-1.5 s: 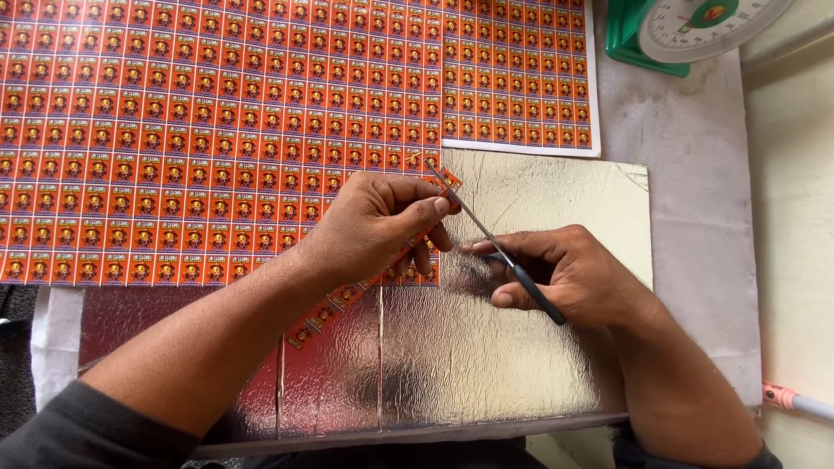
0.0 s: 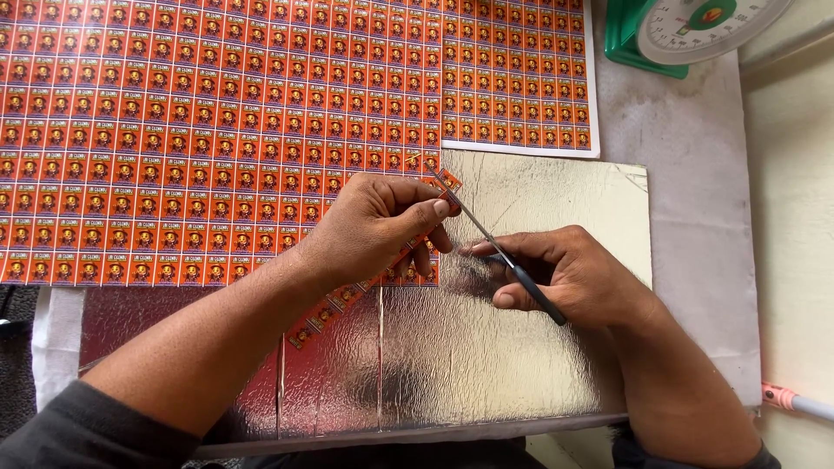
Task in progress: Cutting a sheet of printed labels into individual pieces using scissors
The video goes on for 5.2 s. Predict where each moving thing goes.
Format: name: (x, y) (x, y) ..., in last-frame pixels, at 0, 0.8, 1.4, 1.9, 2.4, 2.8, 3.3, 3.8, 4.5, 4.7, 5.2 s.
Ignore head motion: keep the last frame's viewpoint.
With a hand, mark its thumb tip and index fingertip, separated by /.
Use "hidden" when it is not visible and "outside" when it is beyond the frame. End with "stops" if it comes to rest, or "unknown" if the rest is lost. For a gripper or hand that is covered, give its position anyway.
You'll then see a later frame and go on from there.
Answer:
black-handled scissors: (504, 257) (503, 257) (502, 256) (502, 255) (503, 255) (502, 256) (522, 201) (543, 194) (507, 254) (504, 263) (500, 263)
narrow strip of orange labels: (379, 272) (378, 273) (378, 272) (378, 272) (379, 272) (378, 273) (380, 283) (399, 275) (387, 255) stops
left hand: (447, 211)/(460, 220) (447, 210)/(459, 220) (447, 211)/(459, 221) (447, 212)/(459, 221) (447, 212)/(459, 221) (446, 213)/(458, 224) (459, 236)/(458, 247) (460, 245)/(461, 254) (441, 208)/(445, 217) (446, 212)/(450, 221) (446, 212)/(452, 222)
right hand: (494, 300)/(476, 248) (493, 300)/(476, 250) (492, 299)/(475, 248) (490, 300)/(476, 250) (487, 305)/(473, 253) (487, 301)/(474, 250) (484, 260)/(492, 206) (499, 233)/(512, 191) (498, 296)/(480, 251) (484, 307)/(464, 255) (483, 303)/(465, 250)

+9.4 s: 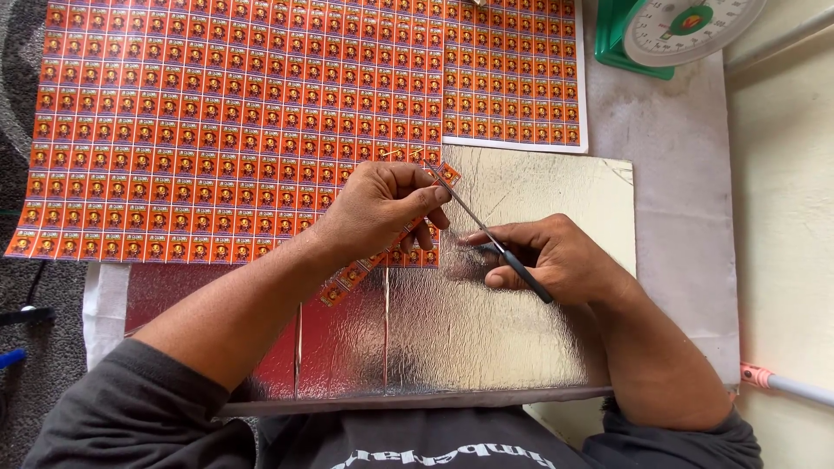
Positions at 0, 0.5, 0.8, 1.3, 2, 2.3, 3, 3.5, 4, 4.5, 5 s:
black-handled scissors: (496, 244) (496, 244) (496, 243) (496, 245) (496, 244) (496, 244) (497, 245) (496, 244) (503, 220) (511, 193) (520, 205)
narrow strip of orange labels: (387, 248) (387, 248) (387, 247) (387, 249) (387, 248) (387, 248) (388, 249) (387, 249) (389, 248) (403, 259) (408, 218)
left hand: (445, 195)/(448, 206) (446, 195)/(448, 206) (446, 195)/(448, 206) (446, 197)/(449, 208) (447, 198)/(450, 206) (448, 198)/(449, 208) (447, 199)/(449, 209) (446, 198)/(448, 209) (450, 203)/(454, 207) (466, 244)/(471, 226) (445, 191)/(447, 198)
right hand: (485, 280)/(471, 240) (488, 283)/(474, 244) (485, 281)/(471, 241) (485, 280)/(470, 240) (484, 282)/(471, 242) (485, 285)/(470, 244) (482, 282)/(469, 242) (483, 284)/(469, 242) (488, 261)/(482, 226) (475, 233)/(486, 194) (508, 241)/(498, 211)

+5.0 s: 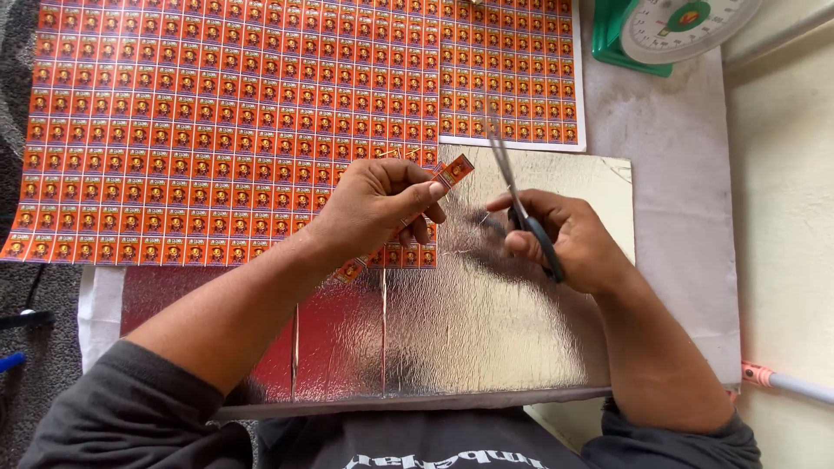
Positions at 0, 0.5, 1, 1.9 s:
black-handled scissors: (516, 205) (492, 239) stops
right hand: (504, 241)/(494, 211) (478, 271)/(463, 230) (471, 274)/(459, 230) (475, 278)/(456, 236)

